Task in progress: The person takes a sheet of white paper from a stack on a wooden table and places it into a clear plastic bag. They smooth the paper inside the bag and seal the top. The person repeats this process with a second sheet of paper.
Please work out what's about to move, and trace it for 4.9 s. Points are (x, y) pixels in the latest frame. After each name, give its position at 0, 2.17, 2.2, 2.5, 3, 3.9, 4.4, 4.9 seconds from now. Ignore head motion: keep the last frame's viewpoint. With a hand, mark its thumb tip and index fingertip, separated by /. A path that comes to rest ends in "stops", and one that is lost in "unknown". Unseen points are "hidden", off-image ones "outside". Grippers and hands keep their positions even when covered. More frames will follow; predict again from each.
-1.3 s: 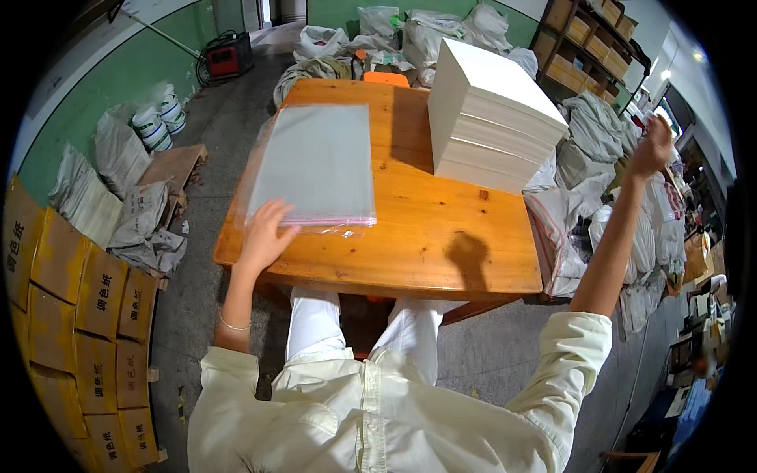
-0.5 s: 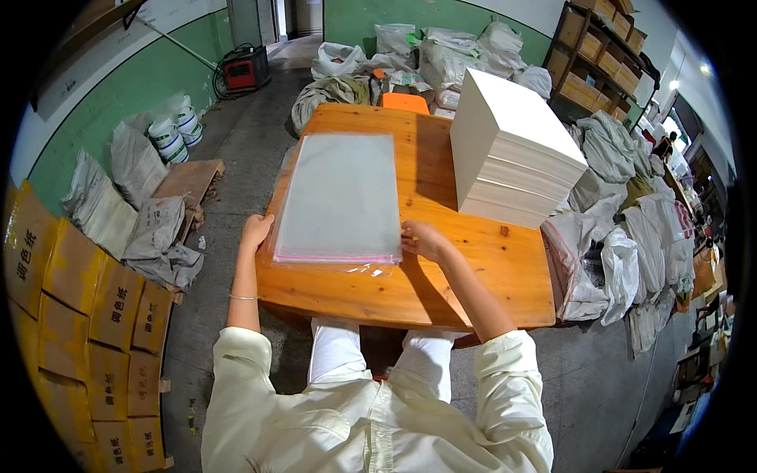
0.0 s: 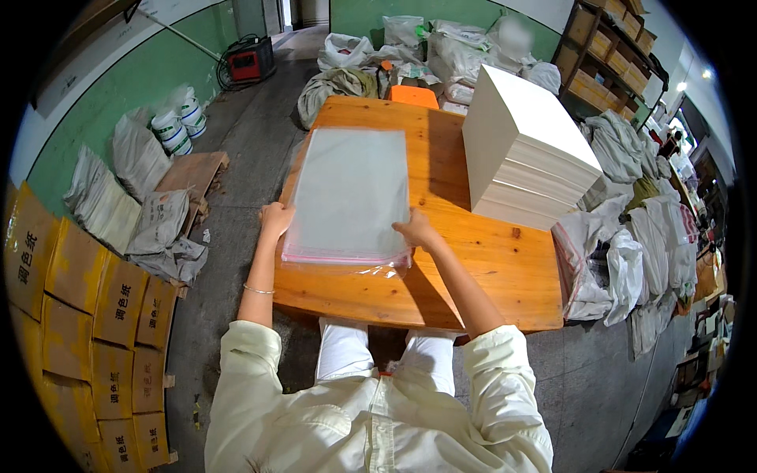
stack of clear plastic bags: (350, 194) (353, 222) (352, 217) (344, 136) (347, 165) (380, 151) stops
tall stack of white paper: (526, 149) (526, 149) (526, 149) (526, 149) (526, 149) (525, 154) (541, 159) (541, 157)
left hand: (292, 207)/(280, 208) (304, 235)/(310, 227) (304, 230)/(309, 221) (289, 150)/(287, 138) (300, 174)/(289, 157) (474, 177)/(466, 179) (490, 177)/(483, 180) (534, 149)/(525, 133)
right hand: (390, 225)/(406, 213) (397, 242)/(393, 238) (398, 238)/(395, 232) (398, 167)/(396, 160) (395, 186)/(406, 180) (568, 214)/(546, 206) (572, 216)/(560, 213) (582, 152)/(593, 140)

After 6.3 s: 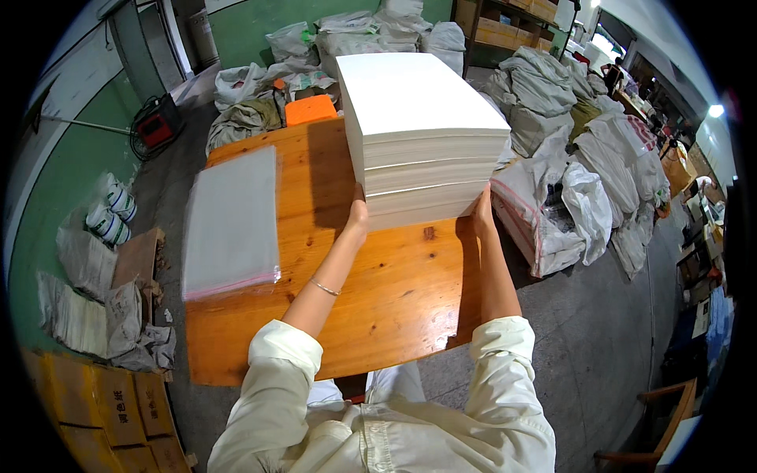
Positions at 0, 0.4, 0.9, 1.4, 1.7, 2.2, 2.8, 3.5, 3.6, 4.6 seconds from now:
left hand: (356, 184)/(366, 181) (360, 186)/(367, 188) (351, 193)/(359, 186) (353, 196)/(363, 196) (342, 122)/(336, 106) (395, 142)/(384, 119) (390, 118)/(385, 114) (391, 139)/(380, 126) (391, 139)/(380, 125) (390, 139)/(372, 130)
right hand: (488, 181)/(473, 178) (487, 183)/(472, 180) (483, 189)/(463, 188) (496, 188)/(469, 186) (534, 161)/(531, 154) (421, 137)/(417, 117) (418, 134)/(417, 118) (421, 112)/(426, 114) stops

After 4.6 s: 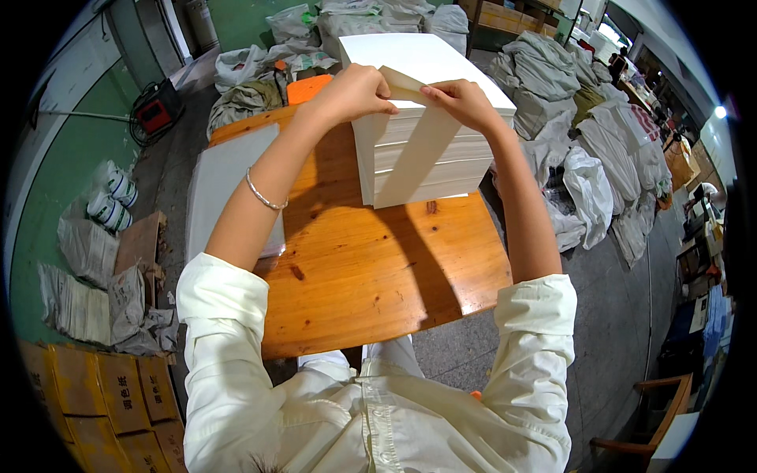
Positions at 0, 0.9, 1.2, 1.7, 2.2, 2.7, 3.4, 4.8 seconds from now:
left hand: (394, 112)/(376, 105) (396, 111)/(385, 101) (392, 102)/(389, 97) (401, 90)/(388, 83) (393, 109)/(386, 101) (379, 91)/(380, 91) (389, 76)/(391, 73) (377, 80)/(378, 80)

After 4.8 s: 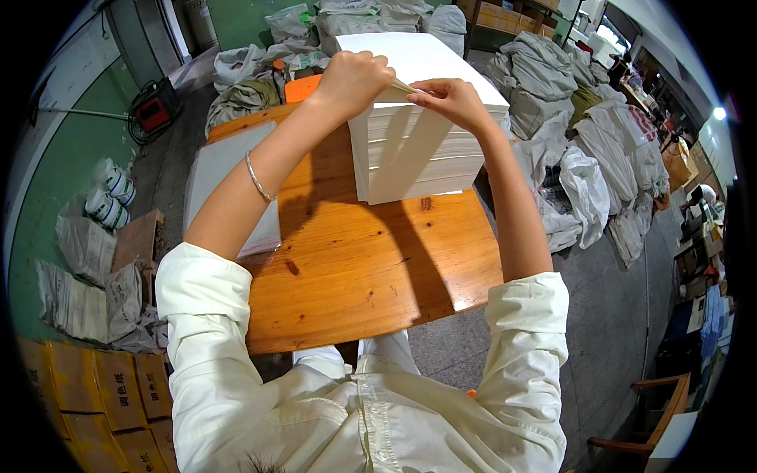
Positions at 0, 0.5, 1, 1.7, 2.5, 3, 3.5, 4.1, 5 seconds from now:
thin batch of white paper sheets: (414, 64) (414, 63) (415, 64) (414, 63) (416, 63) (415, 62) (414, 62) (426, 59) (330, 221)
left hand: (372, 77)/(373, 77) (390, 113)/(375, 97) (387, 99)/(377, 93) (387, 108)/(376, 97) (397, 107)/(384, 92) (388, 108)/(378, 95) (386, 100)/(380, 92) (383, 47)/(369, 59) (283, 227)/(288, 217)
right hand: (411, 94)/(417, 91) (413, 87)/(419, 87) (413, 90)/(419, 88) (413, 87)/(420, 86) (415, 86)/(421, 86) (414, 87)/(420, 87) (414, 88)/(420, 87) (429, 74)/(430, 74) (423, 196)/(451, 174)

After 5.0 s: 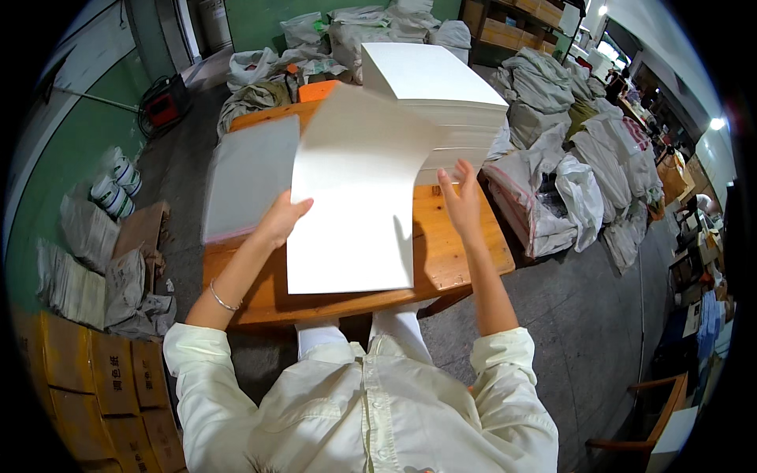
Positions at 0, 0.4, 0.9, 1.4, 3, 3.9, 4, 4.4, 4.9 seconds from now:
thin batch of white paper sheets: (355, 195) (343, 209) (338, 179) (341, 173) (329, 176) (310, 176) (316, 175) (315, 173) (347, 183)
left hand: (313, 197)/(316, 191) (287, 238)/(291, 227) (288, 228)/(288, 212) (284, 216)/(282, 205) (278, 223)/(286, 230) (269, 233)/(278, 251) (270, 234)/(280, 250) (269, 239)/(272, 235) (281, 242)/(285, 242)
right hand: (439, 172)/(461, 159) (395, 209)/(397, 206) (397, 208)/(389, 204) (399, 205)/(392, 199) (410, 199)/(439, 168) (560, 275)/(655, 302) (561, 260)/(665, 291) (456, 212)/(507, 158) (414, 224)/(409, 216)

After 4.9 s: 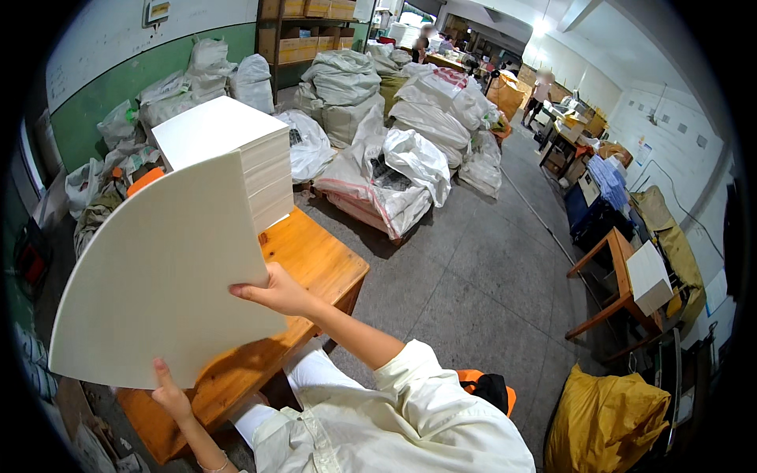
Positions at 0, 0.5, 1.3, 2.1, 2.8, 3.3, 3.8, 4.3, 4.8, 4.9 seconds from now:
thin batch of white paper sheets: (175, 281) (179, 285) (174, 295) (192, 346) stops
left hand: (160, 361)/(165, 358) (169, 356)/(166, 347) (160, 359)/(159, 353) (169, 375)/(143, 366) (165, 222)/(162, 211) (195, 176)/(182, 172) (181, 154)/(181, 155) (192, 155)/(183, 150) (195, 177)/(187, 167) (195, 175)/(188, 166)
right hand: (235, 292)/(230, 286) (234, 292)/(228, 289) (258, 293)/(265, 247) (200, 178)/(189, 160) (200, 162)/(197, 155) (204, 143)/(204, 144) (201, 148)/(202, 149) stops

